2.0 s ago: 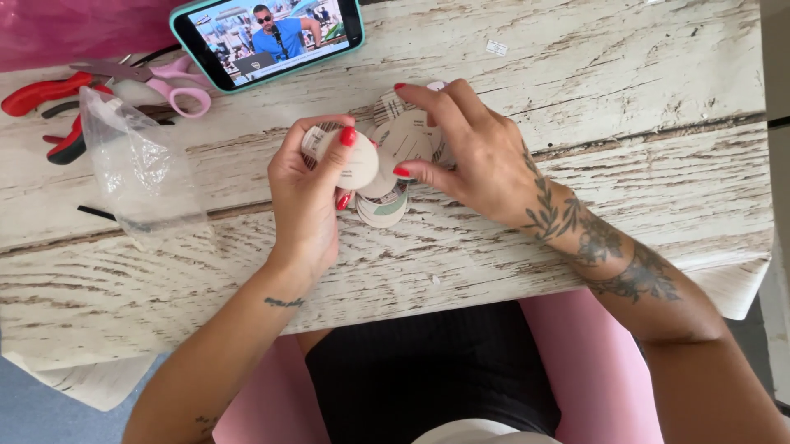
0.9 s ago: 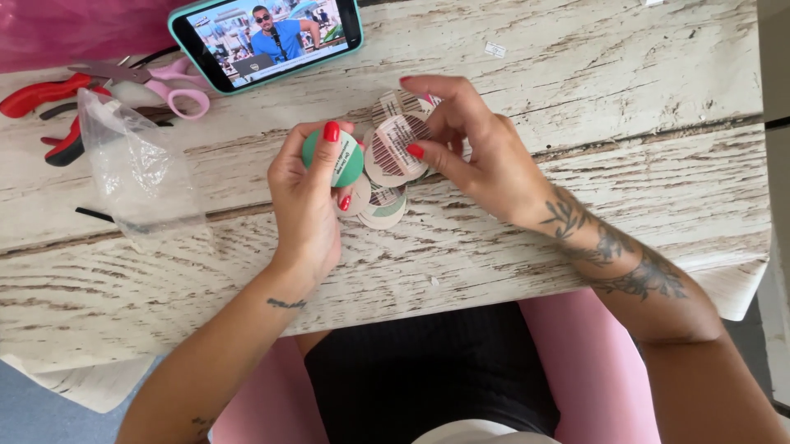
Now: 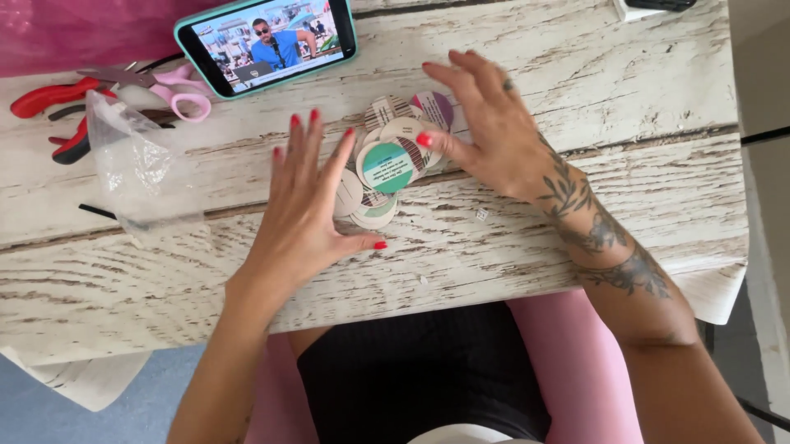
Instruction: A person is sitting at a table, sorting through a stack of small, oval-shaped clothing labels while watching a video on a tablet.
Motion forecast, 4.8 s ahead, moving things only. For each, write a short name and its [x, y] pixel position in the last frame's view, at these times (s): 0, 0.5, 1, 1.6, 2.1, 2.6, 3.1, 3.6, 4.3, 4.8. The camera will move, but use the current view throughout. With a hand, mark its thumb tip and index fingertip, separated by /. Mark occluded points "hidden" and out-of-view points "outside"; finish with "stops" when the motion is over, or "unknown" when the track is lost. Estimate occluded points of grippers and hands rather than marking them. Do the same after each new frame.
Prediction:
stack of round paper labels: [385, 166] [372, 209] [351, 319] [369, 277] [358, 278] [351, 302] [371, 277] [361, 270] [371, 230] [349, 227]
turquoise round label: [388, 168] [371, 207] [352, 321] hidden hidden hidden [368, 269] [358, 279] [384, 198] [408, 132]
brown striped round label: [405, 155] hidden hidden hidden hidden hidden hidden hidden [375, 217] [346, 200]
left hand: [383, 247]/[348, 127] [388, 240]/[367, 165] [344, 304]/[357, 282] [393, 281]/[364, 233] [353, 253]/[354, 243] [275, 313]/[279, 227] [333, 307]/[325, 217] [327, 217]/[371, 210] [383, 198]/[382, 162] [326, 201]/[345, 163]
right hand: [426, 137]/[426, 67] [364, 275]/[348, 168] [350, 311]/[342, 284] [379, 269]/[379, 236] [353, 289]/[349, 235] [353, 284]/[331, 274] [378, 260]/[364, 245] [359, 253]/[333, 243] [376, 203]/[370, 176] [410, 117]/[402, 98]

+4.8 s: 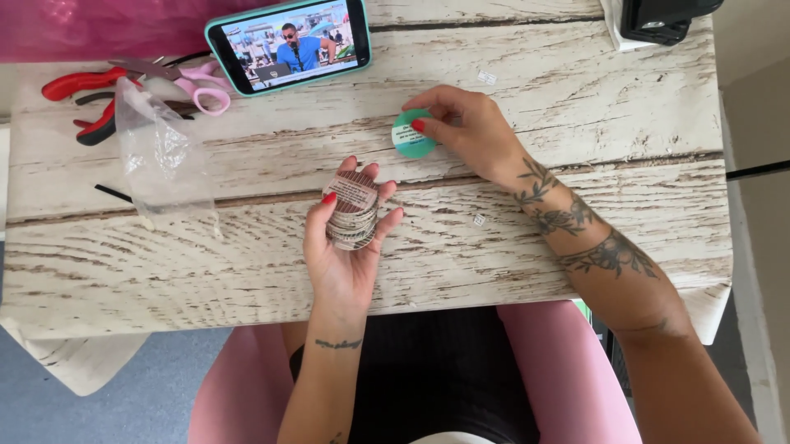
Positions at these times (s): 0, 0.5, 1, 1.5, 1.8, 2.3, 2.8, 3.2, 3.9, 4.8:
brown striped round label: [351, 196] [383, 194] [399, 159] [410, 139] hidden hidden hidden hidden hidden hidden
white round label: hidden [357, 192] [382, 192] [382, 188] [415, 134] hidden hidden hidden hidden hidden
white round label: hidden hidden [349, 191] [349, 193] [354, 191] [379, 187] [418, 139] [419, 129] hidden hidden
white round label: hidden hidden hidden hidden hidden hidden [367, 195] [383, 188] [423, 128] hidden
green striped round label: hidden hidden hidden hidden hidden hidden hidden hidden [375, 189] [387, 158]
left hand: [332, 194]/[352, 163] [375, 190]/[372, 164] [367, 190]/[356, 168] [367, 190]/[355, 162] [353, 184]/[359, 162] [371, 191]/[360, 170] [362, 194]/[368, 164] [377, 196]/[362, 168] [368, 201]/[356, 168] [361, 190]/[349, 175]
right hand: [416, 127]/[409, 109] [398, 147]/[393, 147] [406, 141]/[391, 143] [403, 125]/[394, 126] [418, 123]/[406, 107] [408, 142]/[386, 162] [416, 128]/[420, 115] [379, 190]/[384, 168] [420, 119]/[422, 97] [391, 156]/[384, 143]

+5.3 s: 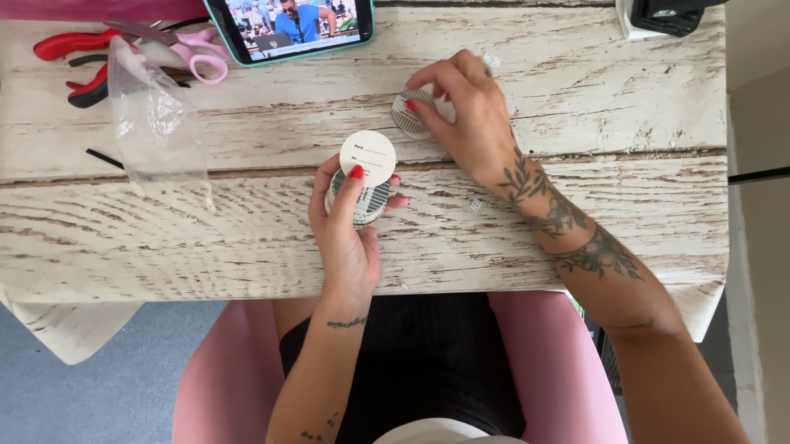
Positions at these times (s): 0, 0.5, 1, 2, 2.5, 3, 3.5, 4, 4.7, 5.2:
white round label: [368, 158] [410, 112] [413, 109] hidden hidden hidden hidden hidden hidden hidden
dark green striped round label: [360, 197] [359, 179] [375, 176] hidden hidden [420, 101] hidden hidden hidden hidden
red striped round label: hidden hidden hidden [368, 174] [409, 120] [408, 118] hidden hidden hidden hidden
teal striped round label: hidden hidden hidden [359, 203] [361, 180] [373, 179] [387, 129] [409, 113] [409, 109] hidden
white round label: hidden hidden hidden hidden hidden hidden [367, 180] [362, 197] [376, 165] [414, 112]
left hand: [362, 169]/[354, 156] [358, 176]/[353, 145] [367, 179]/[353, 150] [365, 174]/[353, 164] [354, 177]/[357, 147] [364, 183]/[354, 154] [368, 185]/[358, 154] [359, 182]/[366, 176] [371, 177]/[371, 159] [380, 184]/[385, 165]
right hand: [413, 101]/[414, 83] [411, 102]/[409, 88] [372, 183]/[365, 155] [397, 128]/[379, 121] [403, 104]/[408, 91] [372, 189]/[356, 147] [385, 125]/[387, 119] [412, 103]/[411, 77] [380, 163]/[370, 140] [420, 93]/[421, 73]

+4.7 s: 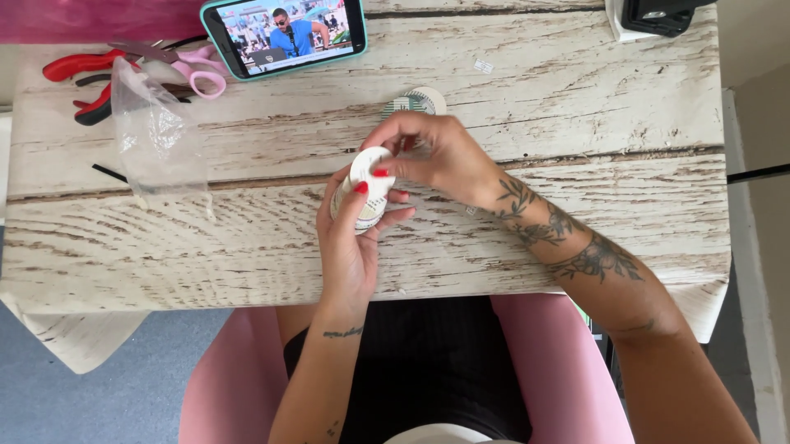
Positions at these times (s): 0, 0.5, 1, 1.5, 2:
white round label: [373, 171] [411, 118] [407, 113] hidden hidden
yellow and pink round label: hidden [375, 197] [376, 164] [408, 115] [408, 111]
white round label: hidden hidden [363, 201] [380, 187] [376, 168]
left hand: [368, 184]/[369, 165] [377, 190]/[383, 171] [364, 179]/[360, 164] [370, 185]/[364, 163] [368, 178]/[350, 164]
right hand: [377, 169]/[367, 147] [417, 99]/[416, 80] [370, 179]/[374, 164] [416, 111]/[421, 80] [382, 176]/[394, 160]

